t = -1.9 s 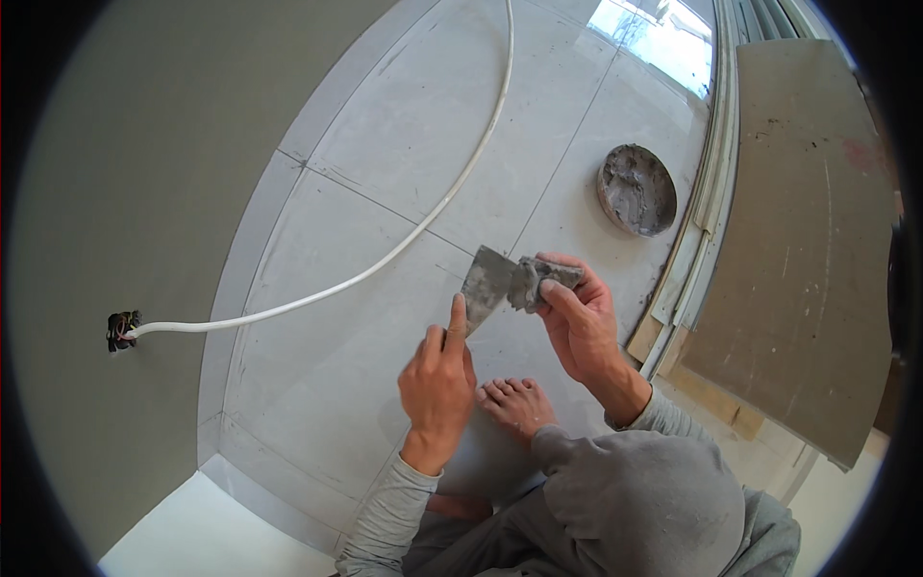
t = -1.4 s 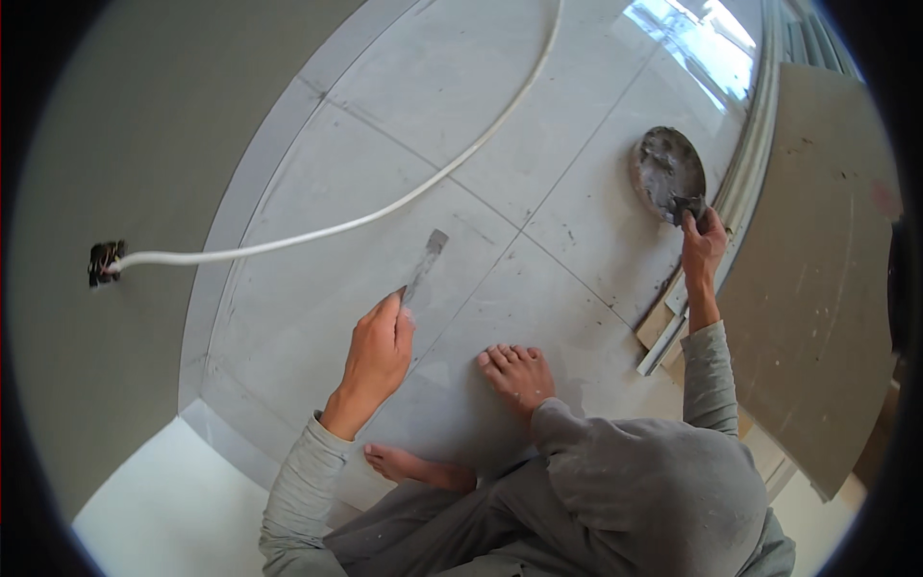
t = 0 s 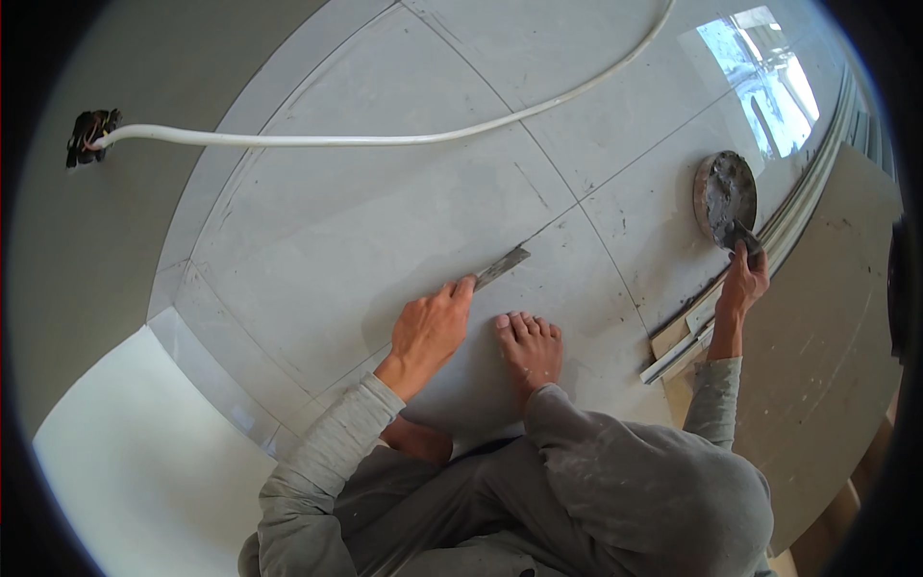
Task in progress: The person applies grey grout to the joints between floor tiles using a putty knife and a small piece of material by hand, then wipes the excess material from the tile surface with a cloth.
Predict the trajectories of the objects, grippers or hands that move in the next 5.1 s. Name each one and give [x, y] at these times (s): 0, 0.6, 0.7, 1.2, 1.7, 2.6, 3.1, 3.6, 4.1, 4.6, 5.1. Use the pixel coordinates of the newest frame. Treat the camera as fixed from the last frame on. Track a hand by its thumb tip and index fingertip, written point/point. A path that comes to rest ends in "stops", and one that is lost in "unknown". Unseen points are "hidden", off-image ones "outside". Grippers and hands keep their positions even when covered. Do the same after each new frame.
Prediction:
putty knife with yellow-green handle: [482, 277] [420, 335] [401, 348] [344, 392] [320, 410] [305, 445] [308, 425] [319, 413] [332, 399] [345, 394] [349, 412]
small grout-covered spreader piece: [744, 239] [775, 215] [772, 194] [718, 137] [711, 115] [528, 142] [509, 140] [510, 134] [507, 114] [484, 108] [482, 104]
left hand: [459, 303]/[463, 282] [396, 350]/[400, 337] [378, 363]/[381, 352] [332, 407]/[328, 393] [307, 427]/[304, 416] [312, 440]/[312, 442] [313, 416]/[313, 419] [322, 398]/[325, 400] [334, 385]/[340, 387] [355, 397]/[360, 390] [357, 422]/[352, 421]
right hand: [740, 240]/[741, 233] [769, 218]/[769, 212] [774, 199]/[774, 192] [719, 135]/[715, 125] [710, 120]/[707, 107] [539, 147]/[529, 121] [519, 142]/[508, 120] [517, 136]/[508, 114] [515, 117]/[505, 94] [491, 109]/[483, 88] [486, 108]/[478, 86]

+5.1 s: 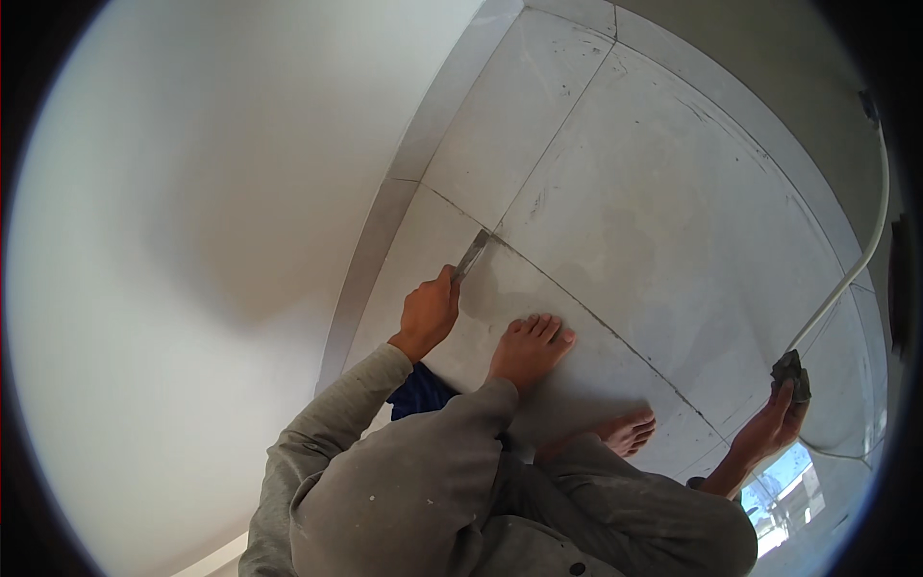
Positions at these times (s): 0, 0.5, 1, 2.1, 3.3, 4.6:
putty knife with yellow-green handle: [463, 268] [422, 326] [328, 393] [429, 208] [513, 42] [506, 47]
small grout-covered spreader piece: [790, 375] [785, 376] [785, 372] [775, 383] [768, 397] [768, 402]
left hand: [457, 284]/[450, 273] [414, 340]/[412, 334] [327, 404]/[323, 387] [429, 229]/[426, 195] [510, 59]/[517, 34] [499, 75]/[505, 49]
right hand: [791, 383]/[799, 368] [787, 383]/[794, 369] [787, 380]/[794, 368] [778, 391]/[785, 378] [769, 402]/[780, 392] [770, 410]/[778, 399]

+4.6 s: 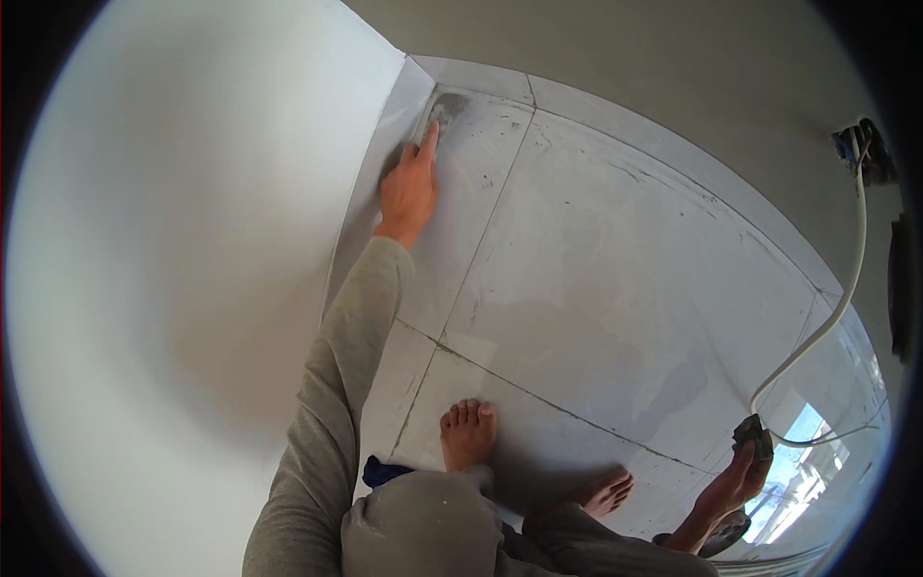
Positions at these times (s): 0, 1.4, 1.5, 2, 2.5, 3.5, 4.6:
putty knife with yellow-green handle: [433, 127] [435, 141] [433, 138] [440, 116] [439, 116] [394, 377] [427, 80]
small grout-covered spreader piece: [751, 437] [751, 422] [749, 417] [748, 410] [753, 415] [758, 426] [752, 434]
left hand: [430, 160]/[432, 128] [431, 168]/[427, 136] [428, 166]/[426, 136] [440, 141]/[438, 112] [441, 140]/[437, 111] [384, 406]/[383, 375] [410, 80]/[407, 87]
right hand: [753, 446]/[762, 431] [753, 432]/[765, 413] [751, 427]/[762, 410] [749, 418]/[760, 400] [753, 425]/[767, 406] [757, 435]/[770, 418] [751, 444]/[763, 428]

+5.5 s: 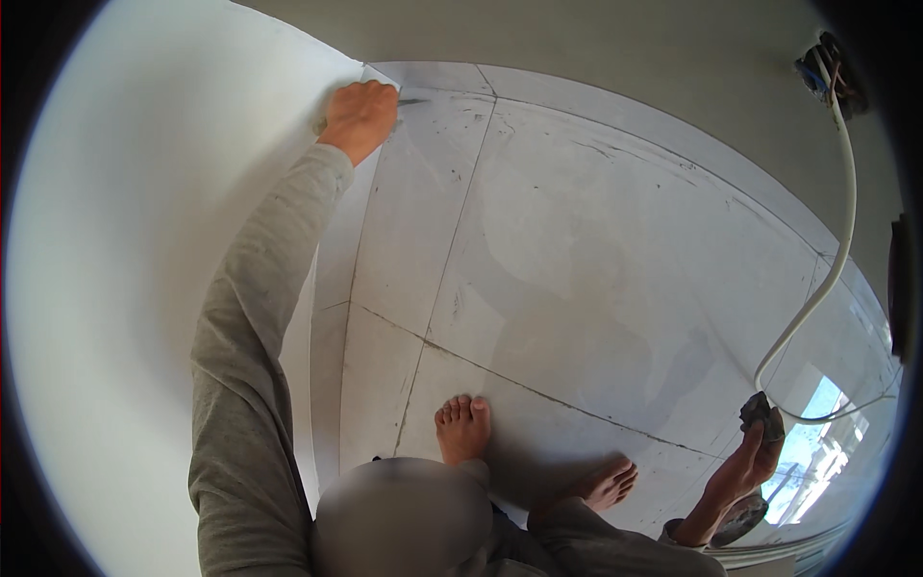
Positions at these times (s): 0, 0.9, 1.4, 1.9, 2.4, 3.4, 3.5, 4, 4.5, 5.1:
putty knife with yellow-green handle: [398, 102] [410, 107] [395, 181] [435, 309] [527, 332] stops
small grout-covered spreader piece: [760, 415] [759, 411] [758, 407] [753, 399] [751, 350] [753, 369] [749, 378] [744, 392] [761, 400] [747, 386]
dark blue cloth: [388, 473] [388, 473] [388, 473] [388, 473] [388, 473] [423, 257] [445, 213] [435, 227] [435, 310] [397, 412]
left hand: [379, 102]/[376, 109] [405, 125]/[403, 95] [395, 202]/[382, 178] [440, 328]/[412, 289] [527, 364]/[506, 320] [386, 190]/[372, 184] [409, 150]/[406, 141] [429, 119]/[407, 93] [403, 247]/[381, 238] [344, 412]/[337, 414]
right hand: [760, 427]/[773, 407] [757, 422]/[770, 402] [757, 418]/[770, 397] [753, 410]/[766, 388] [757, 361]/[762, 333] [755, 377]/[766, 347] [749, 386]/[759, 361] [743, 397]/[756, 376] [760, 412]/[776, 390] [748, 393]/[757, 370]

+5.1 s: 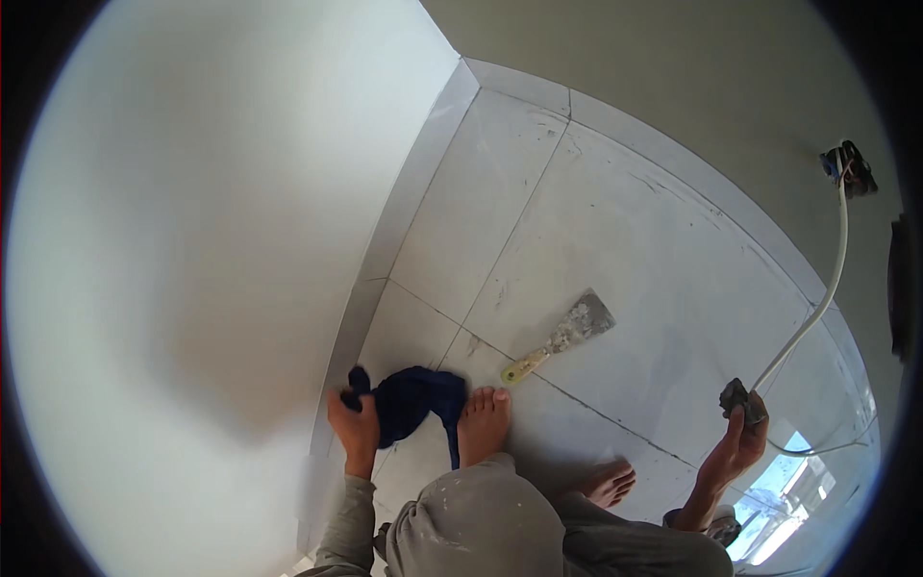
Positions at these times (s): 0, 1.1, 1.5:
dark blue cloth: [415, 397] [454, 278] [436, 370]
left hand: [360, 391]/[352, 391] [473, 149]/[469, 130] [402, 320]/[386, 286]
right hand: [742, 407]/[750, 389] [732, 405]/[743, 389] [726, 416]/[734, 399]

